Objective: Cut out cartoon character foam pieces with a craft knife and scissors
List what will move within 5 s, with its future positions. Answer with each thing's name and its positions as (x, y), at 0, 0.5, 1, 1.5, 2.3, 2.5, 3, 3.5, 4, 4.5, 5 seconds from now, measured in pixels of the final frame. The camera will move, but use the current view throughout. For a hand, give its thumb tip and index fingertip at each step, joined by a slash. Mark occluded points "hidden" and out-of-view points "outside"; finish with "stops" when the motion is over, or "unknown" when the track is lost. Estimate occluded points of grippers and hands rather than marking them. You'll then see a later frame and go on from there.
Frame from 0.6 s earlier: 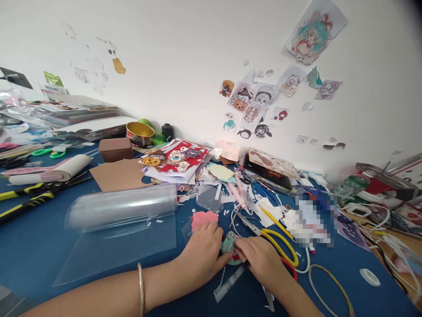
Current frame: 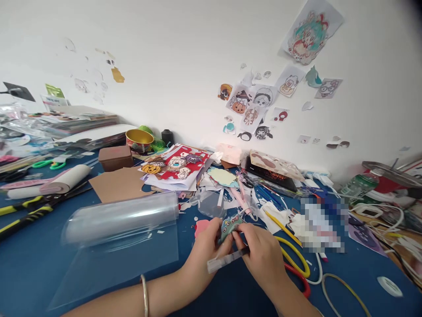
mint green cartoon foam piece: (231, 226) (231, 227) (232, 228) (232, 224) (224, 216) (225, 208) (229, 196) (226, 201) (224, 203) (224, 206) (222, 201)
scissors with red and yellow handles: (285, 255) (285, 255) (285, 255) (285, 255) (270, 248) (268, 243) (277, 228) (268, 227) (270, 231) (275, 238) (281, 235)
translucent pen with dark grip: (228, 259) (226, 258) (222, 271) (228, 253) (238, 252) stops
left hand: (233, 233)/(227, 238) (233, 232)/(228, 238) (233, 237)/(225, 242) (233, 230)/(230, 235) (229, 215)/(224, 216) (230, 210)/(225, 211) (231, 196)/(230, 203) (227, 201)/(230, 209) (225, 202)/(228, 212) (227, 207)/(230, 214) (221, 200)/(228, 209)
right hand: (238, 232)/(237, 233) (239, 231)/(236, 230) (241, 238)/(233, 238) (239, 231)/(237, 229) (277, 255)/(267, 235) (276, 255)/(263, 232) (270, 238)/(274, 214) (261, 239)/(267, 212) (267, 242)/(264, 214) (278, 250)/(272, 223) (275, 252)/(277, 213)

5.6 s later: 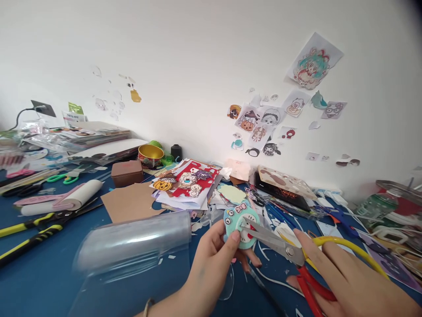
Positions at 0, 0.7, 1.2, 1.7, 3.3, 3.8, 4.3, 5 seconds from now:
mint green cartoon foam piece: (241, 226) (241, 224) (238, 222) (237, 223) (236, 222) (231, 214) (228, 211) (241, 228)
scissors with red and yellow handles: (304, 262) (306, 262) (302, 261) (294, 258) (289, 268) (309, 271) (306, 287) (324, 289)
slim yellow craft tool: (294, 248) (294, 248) (294, 248) (294, 248) (294, 248) (294, 248) (294, 248) (290, 237)
left hand: (243, 226)/(251, 232) (243, 225)/(249, 232) (239, 224)/(246, 226) (241, 222)/(248, 227) (239, 226)/(238, 237) (233, 215)/(234, 222) (233, 211)/(231, 216) (246, 225)/(242, 233)
right hand: (304, 275)/(294, 235) (309, 278)/(299, 236) (311, 277)/(298, 236) (316, 276)/(298, 240) (305, 277)/(292, 251) (299, 278)/(294, 251) (314, 298)/(291, 265) (300, 242)/(297, 244)

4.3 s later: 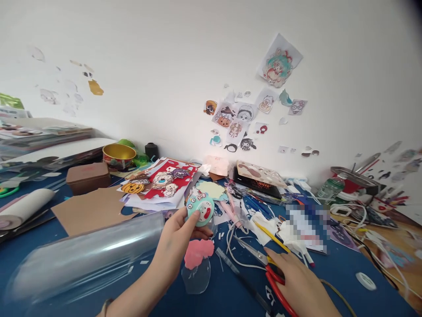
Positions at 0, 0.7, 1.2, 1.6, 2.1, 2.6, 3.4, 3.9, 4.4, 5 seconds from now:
mint green cartoon foam piece: (200, 209) (215, 224) (217, 230) (216, 229) (214, 228) (216, 229) (220, 233) (219, 232) (215, 231) (215, 229)
scissors with red and yellow handles: (270, 268) (278, 263) stops
slim yellow craft tool: (272, 236) (265, 225) (238, 237) (234, 239) (227, 237) (226, 234) (232, 238) (230, 233) (226, 235) (223, 233)
left hand: (204, 208)/(204, 213) (218, 220)/(217, 228) (221, 227)/(220, 235) (218, 226)/(218, 237) (215, 231)/(213, 245) (217, 234)/(212, 248) (223, 233)/(221, 244) (222, 228)/(223, 235) (220, 227)/(221, 234) (220, 226)/(220, 229)
right hand: (282, 275)/(265, 250) (272, 228)/(270, 230) (243, 243)/(238, 229) (240, 249)/(236, 235) (233, 242)/(231, 244) (235, 239)/(228, 235) (231, 237)/(230, 250) (237, 240)/(228, 226) (234, 243)/(226, 228) (231, 245)/(224, 227)

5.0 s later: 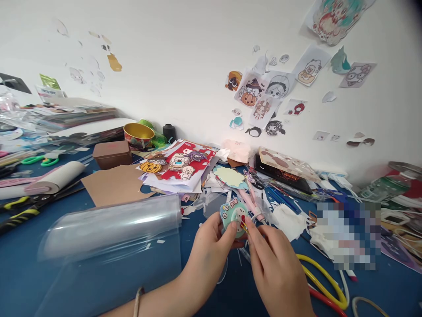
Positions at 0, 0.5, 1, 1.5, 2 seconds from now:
mint green cartoon foam piece: (234, 219) (229, 213) (229, 214) stops
left hand: (242, 218)/(240, 220) (236, 213)/(235, 212) stops
right hand: (254, 241)/(245, 219) (253, 245)/(241, 221) (249, 246)/(241, 220) (249, 248)/(243, 222) (251, 249)/(244, 223)

